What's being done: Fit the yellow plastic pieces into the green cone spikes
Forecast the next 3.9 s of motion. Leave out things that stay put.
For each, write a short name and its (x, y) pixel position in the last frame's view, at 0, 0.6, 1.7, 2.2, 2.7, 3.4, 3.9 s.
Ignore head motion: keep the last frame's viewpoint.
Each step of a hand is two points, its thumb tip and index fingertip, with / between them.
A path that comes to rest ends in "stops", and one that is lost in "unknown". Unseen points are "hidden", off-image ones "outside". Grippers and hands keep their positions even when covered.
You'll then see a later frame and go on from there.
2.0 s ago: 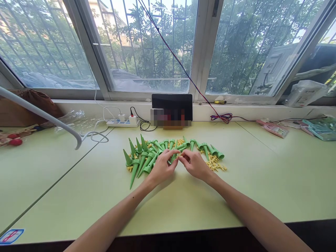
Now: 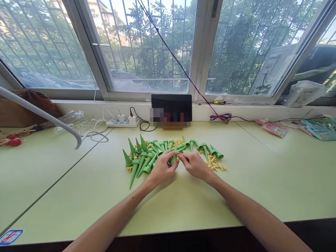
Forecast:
small yellow plastic piece: (177, 157) (178, 158) (178, 157) (178, 158) (178, 158) (178, 158) (183, 153)
right hand: (180, 156)/(185, 165) (179, 155)/(186, 165) (179, 158)/(185, 165) (179, 157)/(184, 166) (179, 157)/(184, 166) (178, 155)/(187, 165) (184, 147)/(187, 157)

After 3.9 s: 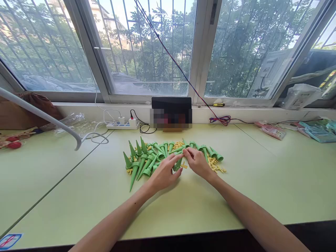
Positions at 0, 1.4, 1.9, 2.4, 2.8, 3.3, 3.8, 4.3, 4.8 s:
green cone spike: (178, 164) (181, 164) (153, 144) (149, 144) (149, 144) (148, 144) (146, 145) stops
left hand: (181, 168)/(186, 156) (183, 168)/(182, 168) (155, 145)/(154, 146) (152, 147)/(149, 146) (152, 147)/(150, 146) (151, 146)/(149, 146) (147, 151)/(146, 149) (145, 147)/(145, 141) (158, 148)/(160, 148)
right hand: (184, 150)/(187, 159) (183, 155)/(190, 163) (183, 153)/(182, 154) (181, 154)/(181, 159) (181, 154)/(182, 161) (180, 155)/(184, 163) (180, 155)/(182, 164) (179, 156)/(182, 165) (178, 157)/(184, 166)

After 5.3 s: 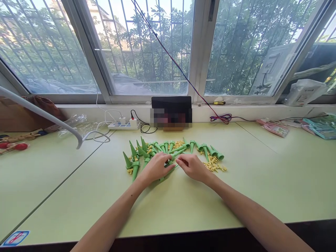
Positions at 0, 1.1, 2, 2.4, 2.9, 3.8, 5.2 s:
green cone spike: (169, 164) (159, 151) (170, 158) (174, 161) (172, 162) (173, 165) (173, 165)
left hand: (175, 165)/(172, 164) (164, 148)/(164, 149) (169, 147)/(172, 148) (173, 149)/(173, 149) (174, 150)/(172, 151) (176, 152)/(174, 154) (177, 154)/(174, 155)
right hand: (177, 161)/(180, 166) (172, 175)/(174, 177) (172, 165)/(174, 173) (172, 166)/(178, 173) (186, 152)/(192, 160) (183, 168)/(184, 169) (178, 164)/(179, 171)

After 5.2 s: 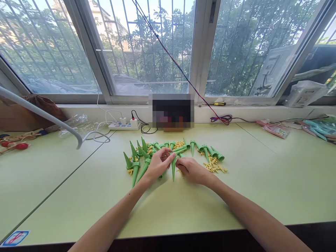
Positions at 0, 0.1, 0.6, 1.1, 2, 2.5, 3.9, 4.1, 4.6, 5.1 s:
right hand: (179, 165)/(179, 171) (178, 163)/(179, 170) (180, 155)/(180, 157) stops

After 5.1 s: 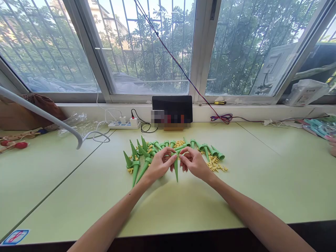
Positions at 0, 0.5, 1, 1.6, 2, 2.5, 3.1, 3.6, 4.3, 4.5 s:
green cone spike: (176, 166) (173, 166) (172, 164) (173, 165) (172, 165) (174, 164) (175, 163) (175, 161) (174, 159) (174, 159)
left hand: (179, 155)/(176, 154) (179, 155)/(177, 155) (177, 153)/(175, 153) (177, 154)/(174, 154) (177, 155)/(175, 155) (177, 156)/(176, 154) (178, 156)/(176, 152) (177, 152)/(175, 152) (173, 148)/(173, 152) (173, 148)/(172, 152)
right hand: (179, 156)/(180, 157) (178, 156)/(180, 159) (177, 159)/(177, 157) (178, 159)/(179, 165) (179, 159)/(183, 167) stops

